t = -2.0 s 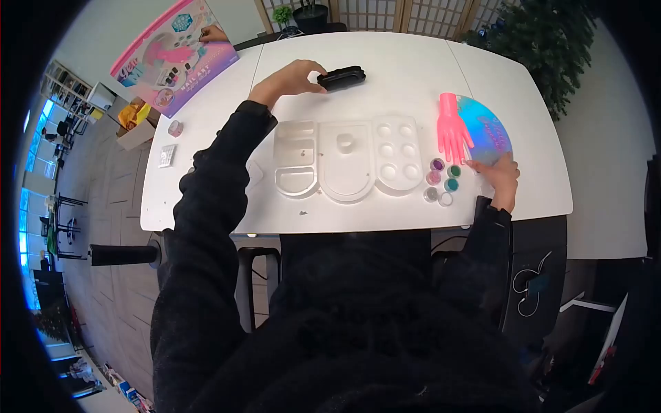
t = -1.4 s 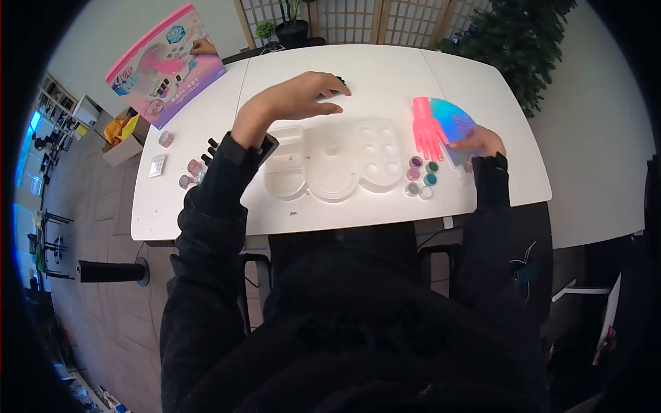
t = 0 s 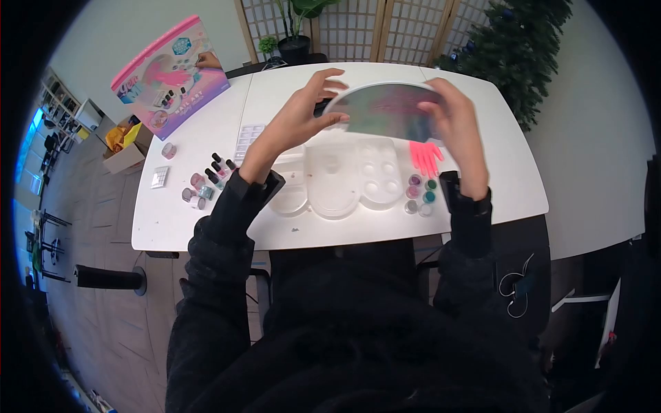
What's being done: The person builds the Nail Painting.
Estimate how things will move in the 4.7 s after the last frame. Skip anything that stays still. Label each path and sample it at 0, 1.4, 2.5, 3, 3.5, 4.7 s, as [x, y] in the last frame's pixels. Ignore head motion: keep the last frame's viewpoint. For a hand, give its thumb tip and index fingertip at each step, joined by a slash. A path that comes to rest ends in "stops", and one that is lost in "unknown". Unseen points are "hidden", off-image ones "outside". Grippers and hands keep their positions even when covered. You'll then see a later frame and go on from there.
holographic semicircular backdrop: [384, 110] [332, 119] [328, 128] [328, 138] [328, 138] [332, 124]
pink practice hand: [424, 153] [424, 153] [424, 153] [424, 153] [417, 136] [411, 136]
white nail station base: [334, 178] [334, 178] [329, 191] [329, 193] [336, 182] [336, 182]
left hand: [347, 111]/[346, 74] [288, 128]/[284, 124] [280, 156]/[278, 140] [284, 157]/[278, 146] [284, 156]/[271, 155] [292, 148]/[289, 132]
right hand: [428, 101]/[425, 83] [384, 119]/[382, 113] [385, 127]/[381, 122] [385, 144]/[386, 146] [409, 144]/[407, 139] [422, 150]/[429, 134]

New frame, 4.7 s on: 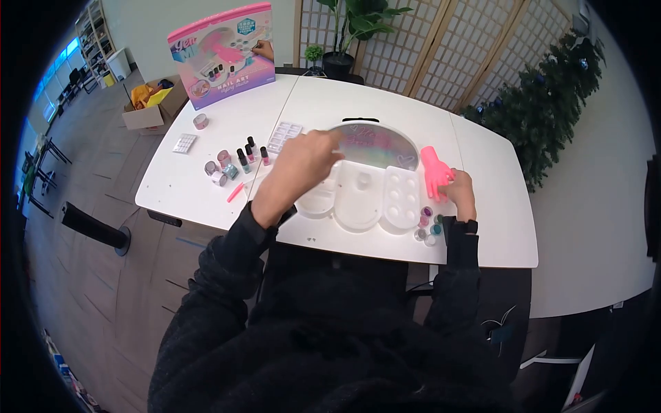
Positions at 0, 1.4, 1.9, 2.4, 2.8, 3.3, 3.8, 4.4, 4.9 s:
pink practice hand: [435, 171] [373, 179] [377, 173] [372, 173] [370, 177] [378, 171] stops
clear case of artificial nails: [284, 137] [284, 137] [284, 137] [284, 137] [284, 137] [284, 137] [284, 137] [296, 133] [320, 118]
left hand: [337, 152]/[338, 138] [362, 177]/[361, 158] [370, 196]/[374, 165] [369, 191]/[370, 163] [362, 186]/[364, 157] [319, 146]/[324, 136] [297, 118]/[298, 109] [301, 141]/[292, 114] [335, 133]/[311, 92]
right hand: [438, 186]/[448, 174] [384, 196]/[384, 183] [383, 196]/[386, 181] [381, 204]/[375, 173] [385, 207]/[382, 174] [387, 229]/[387, 211] [384, 216]/[388, 189] [385, 212]/[388, 186] [384, 205]/[381, 181]

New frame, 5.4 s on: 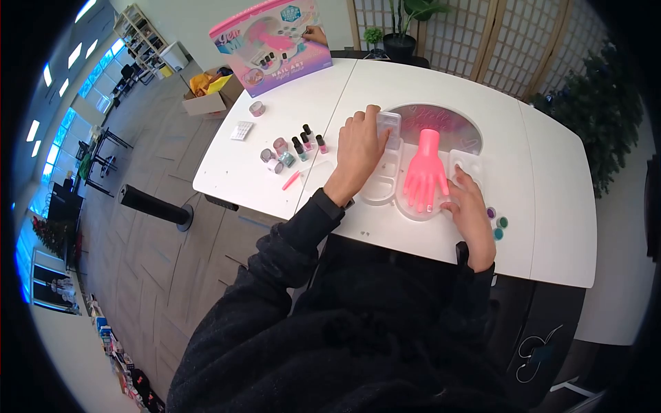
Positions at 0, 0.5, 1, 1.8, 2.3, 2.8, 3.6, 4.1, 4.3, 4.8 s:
small pink nail file: [291, 181] [291, 181] [299, 164] [386, 146] [386, 146] hidden hidden hidden hidden hidden
left hand: [387, 131]/[376, 106] [296, 148]/[288, 149] [301, 165]/[295, 161] [370, 137]/[376, 131] [366, 158]/[381, 145] [375, 162]/[391, 142] [370, 136]/[386, 110] [367, 133]/[384, 112] [370, 139]/[385, 111] [376, 141]/[385, 110]

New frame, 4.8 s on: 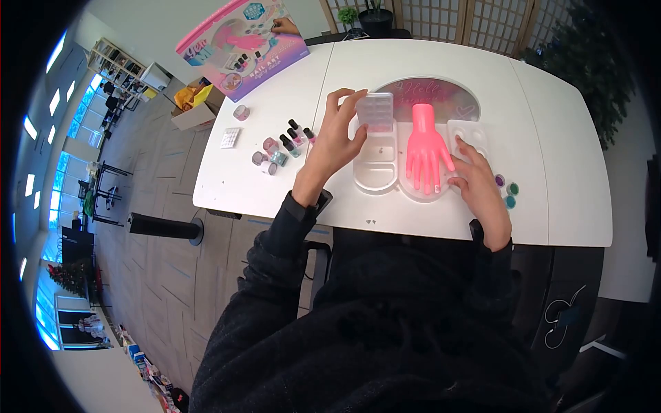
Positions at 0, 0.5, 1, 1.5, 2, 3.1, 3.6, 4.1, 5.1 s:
left hand: [365, 125]/[369, 90] [332, 116]/[338, 90] [353, 105]/[354, 94] [353, 106]/[345, 92] [363, 116]/[351, 96] [273, 115]/[274, 107] [266, 148]/[262, 138] [298, 169]/[304, 152] [288, 124]/[280, 116]

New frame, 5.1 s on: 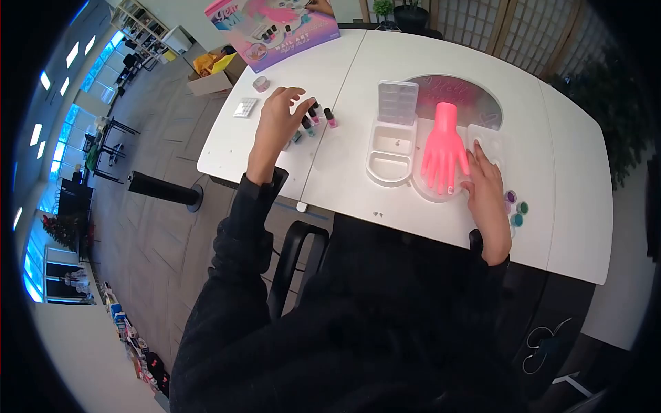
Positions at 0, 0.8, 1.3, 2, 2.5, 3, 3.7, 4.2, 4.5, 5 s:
small jar of purple beads: [272, 132] [272, 132] [272, 132] [272, 132] [272, 132] [272, 132] [272, 132] [269, 138] [285, 131] [362, 131]
small jar of white and pink decorations: [281, 142] [281, 142] [281, 142] [281, 142] [281, 142] [281, 142] [281, 142] [277, 141] [296, 139] [383, 137]
left hand: [309, 101]/[302, 92] [297, 111]/[298, 113] [272, 125]/[267, 131] [355, 150]/[358, 138] [387, 134]/[391, 128] [383, 133]/[385, 128] [280, 121]/[277, 105] [282, 145]/[276, 130] [302, 142]/[299, 127] [389, 150]/[386, 126]
right hand: [466, 180]/[466, 150] [466, 180]/[467, 148] [467, 180]/[467, 149] [467, 180]/[467, 150] [465, 179]/[468, 150] [464, 179]/[468, 150] [466, 179]/[467, 150] [466, 179]/[466, 149] [468, 180]/[468, 148] [436, 174]/[444, 130]

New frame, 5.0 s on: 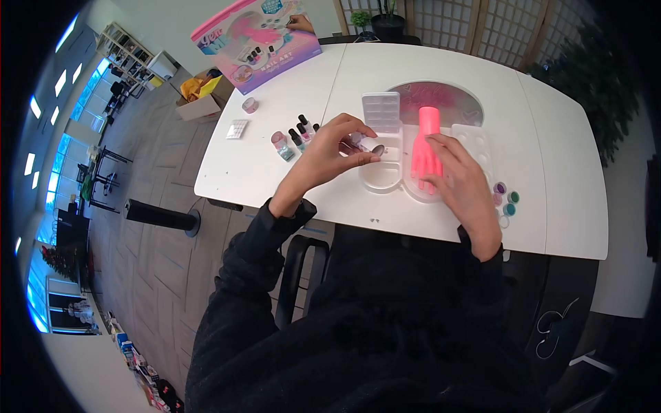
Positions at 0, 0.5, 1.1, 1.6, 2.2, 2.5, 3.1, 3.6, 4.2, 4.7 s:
small jar of purple beads: [352, 142] [374, 143] [374, 144] [372, 146] [373, 154] stops
small jar of white and pink decorations: [372, 147] [417, 158] [413, 157] [391, 149] stops
small jar of pink beads: [279, 139] [279, 139] [279, 139] [279, 139] [279, 139] [279, 139] [279, 160] [359, 159] [363, 153] [364, 148]
small jar of blue beads: [286, 153] [286, 153] [286, 153] [286, 153] [286, 153] [286, 153] [290, 166] [374, 165] [385, 172] [409, 164]
left hand: [378, 158]/[373, 136] [381, 154]/[387, 134] [374, 150]/[374, 135] [374, 150]/[371, 139] [306, 123]/[303, 111] [287, 156]/[277, 128] [294, 172]/[291, 156] [373, 174]/[375, 148] [367, 158]/[374, 136] [364, 155]/[376, 136]
right hand: [425, 175]/[429, 133] [412, 164]/[413, 140] [415, 164]/[414, 143] [394, 157]/[391, 142] [397, 156]/[391, 153] [406, 162]/[397, 153] [405, 165]/[399, 156] [365, 184]/[362, 165] [390, 176]/[388, 160] [415, 171]/[411, 153]

